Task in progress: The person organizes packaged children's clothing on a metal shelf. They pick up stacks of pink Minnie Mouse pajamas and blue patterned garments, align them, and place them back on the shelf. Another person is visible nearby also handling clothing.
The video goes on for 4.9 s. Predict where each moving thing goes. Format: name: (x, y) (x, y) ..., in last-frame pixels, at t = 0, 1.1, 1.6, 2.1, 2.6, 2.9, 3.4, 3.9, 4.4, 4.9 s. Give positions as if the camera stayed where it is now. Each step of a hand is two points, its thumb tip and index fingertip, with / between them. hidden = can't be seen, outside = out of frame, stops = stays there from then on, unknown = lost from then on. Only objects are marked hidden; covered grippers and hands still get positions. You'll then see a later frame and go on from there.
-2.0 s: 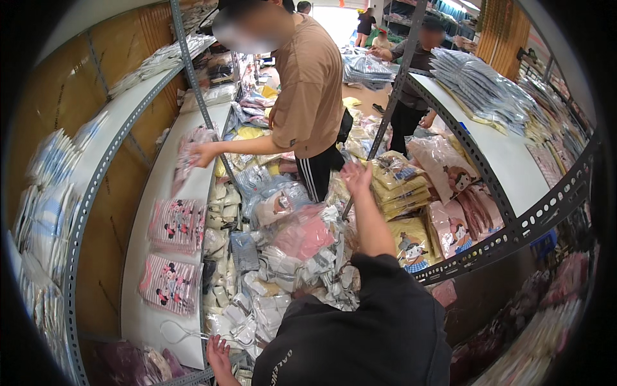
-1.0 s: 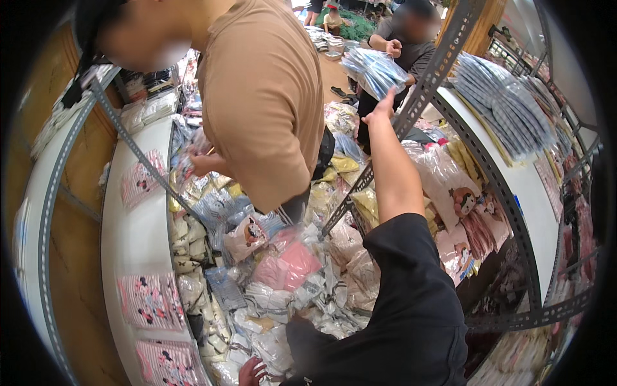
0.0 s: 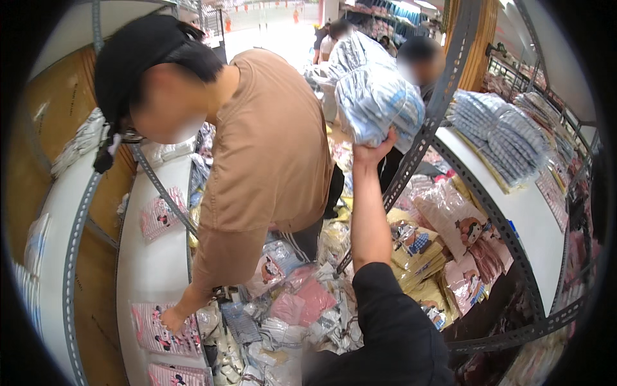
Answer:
blue striped bundle of packaged garments: (379, 104) outside outside outside outside outside outside outside outside outside
right hand: (392, 129)/(381, 109) outside/(265, 385) outside outside outside outside outside outside outside outside

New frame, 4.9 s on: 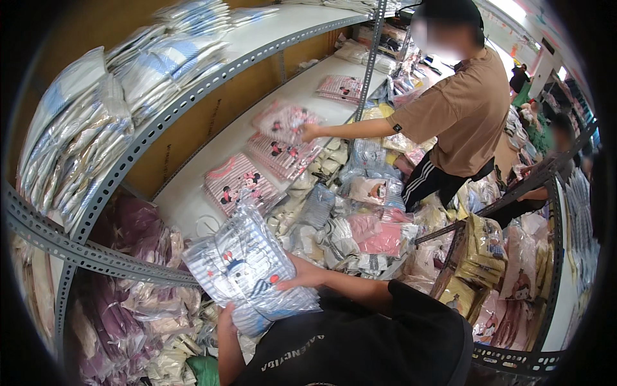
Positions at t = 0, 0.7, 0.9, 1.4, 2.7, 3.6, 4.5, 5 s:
blue striped bundle of packaged garments: (249, 270) (245, 275) (250, 278) (252, 277) (263, 267) (291, 215) (321, 229) (288, 243)
left hand: (233, 304)/(227, 293) (220, 300)/(232, 292) (226, 305)/(238, 299) (235, 303)/(242, 297) (242, 287)/(249, 283) (235, 247)/(242, 234) (292, 261)/(284, 239) (268, 271)/(263, 257)
right hand: (280, 290)/(270, 251) (270, 292)/(264, 253) (274, 295)/(266, 260) (279, 290)/(271, 261) (287, 272)/(282, 254) (325, 240)/(310, 225) (356, 259)/(346, 242) (327, 265)/(320, 240)

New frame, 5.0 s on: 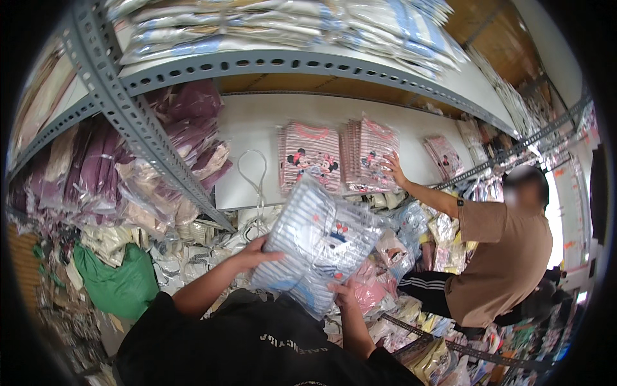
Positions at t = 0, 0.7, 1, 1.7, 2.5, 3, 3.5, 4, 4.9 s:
blue striped bundle of packaged garments: (316, 246) (247, 117) (251, 113) (247, 107) stops
stack of pink striped Minnie Mouse pajamas: (371, 154) (371, 154) (371, 154) (371, 154) (371, 154) (371, 154) (367, 159) (363, 158) (384, 156)
white plastic tying string: (256, 185) (256, 185) (256, 185) (264, 179) (316, 288) (329, 201) hidden hidden hidden
left hand: (283, 257)/(285, 238) (218, 337)/(219, 331) (210, 325)/(212, 321) (239, 266)/(242, 262) (241, 247)/(235, 247) (254, 172)/(241, 171) (362, 155)/(343, 148) (351, 141)/(337, 153) (344, 154)/(339, 157)
right hand: (327, 288)/(337, 262) (264, 109)/(263, 102) (266, 114)/(272, 104) (259, 204)/(257, 197) (388, 314)/(386, 300) (346, 206)/(346, 205) (391, 157)/(387, 166) (388, 159)/(382, 167) (411, 182)/(412, 166)

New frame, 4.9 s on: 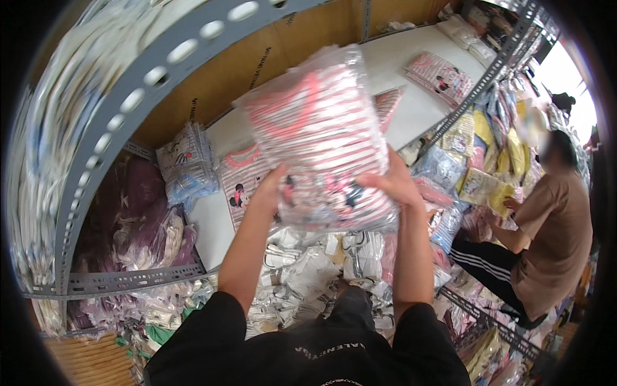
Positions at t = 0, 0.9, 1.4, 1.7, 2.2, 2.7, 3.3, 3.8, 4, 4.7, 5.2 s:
stack of pink striped Minnie Mouse pajamas: (323, 145) (207, 230) (224, 218) (242, 202) (250, 193) (243, 204) (240, 211) (241, 203) (235, 208) (244, 219) (228, 215)
left hand: (282, 165)/(287, 165) (188, 234)/(194, 240) (205, 219)/(215, 221) (221, 199)/(233, 206) (230, 190)/(245, 194) (216, 216)/(226, 218) (219, 214)/(230, 215) (212, 212)/(227, 212) (208, 214)/(225, 213) (233, 219)/(223, 221) (213, 213)/(196, 202)
right hand: (358, 181)/(366, 139) (231, 234)/(226, 232) (245, 220)/(248, 216) (264, 204)/(267, 198) (274, 194)/(276, 191) (258, 210)/(263, 198) (269, 206)/(278, 192) (248, 194)/(263, 165) (251, 209)/(253, 169) (227, 216)/(224, 191) (226, 193)/(220, 171)

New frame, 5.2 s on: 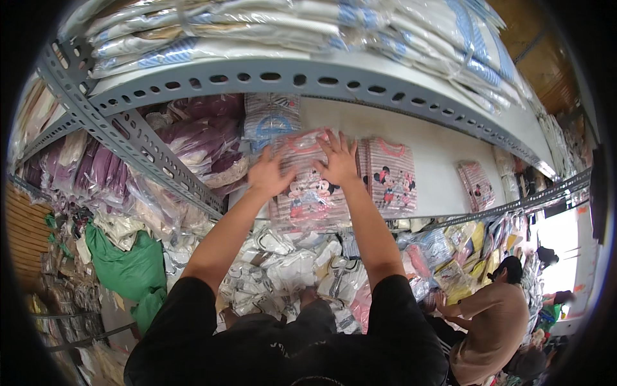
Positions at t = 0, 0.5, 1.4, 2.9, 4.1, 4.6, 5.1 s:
white plastic tying string: hidden hidden (271, 213) hidden (343, 141) (294, 232) (299, 227)
left hand: (295, 170)/(281, 150) (318, 195)/(312, 163) (276, 209)/(277, 199) (326, 117)/(317, 121) (296, 71)/(292, 68) (239, 235)/(242, 239) (264, 213)/(274, 211)
right hand: (314, 163)/(320, 142) (323, 175)/(330, 156) (279, 227)/(280, 212) (325, 222)/(338, 220) (372, 206)/(377, 201) (343, 222)/(340, 227) (337, 200)/(333, 199)

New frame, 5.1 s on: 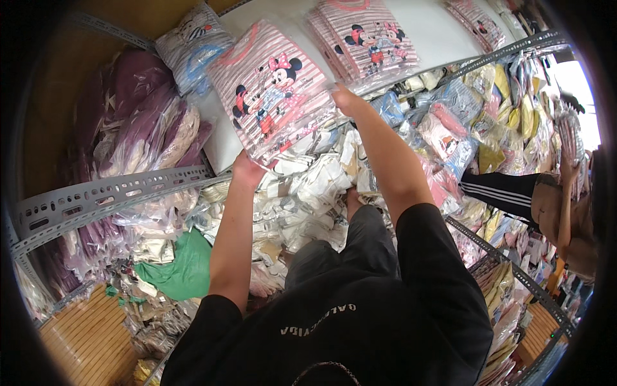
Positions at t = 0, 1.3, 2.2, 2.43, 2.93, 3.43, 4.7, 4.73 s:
stack of pink striped Minnie Mouse pajamas: (275, 92) (263, 92) (261, 92) (261, 92) (259, 92) (253, 91) (265, 87) (266, 86)
left hand: (250, 144)/(260, 136) (231, 110)/(244, 109) (216, 130)/(217, 124) (217, 148)/(212, 128) (208, 162)/(201, 146) (213, 161)/(208, 149) (232, 123)/(238, 119) (233, 124)/(239, 120)
right hand: (324, 87)/(320, 87) (318, 82)/(313, 85) (310, 88)/(312, 92) (323, 102)/(329, 101) (324, 114)/(325, 109) (317, 101)/(314, 98) (308, 88)/(314, 86) (308, 87)/(314, 84)

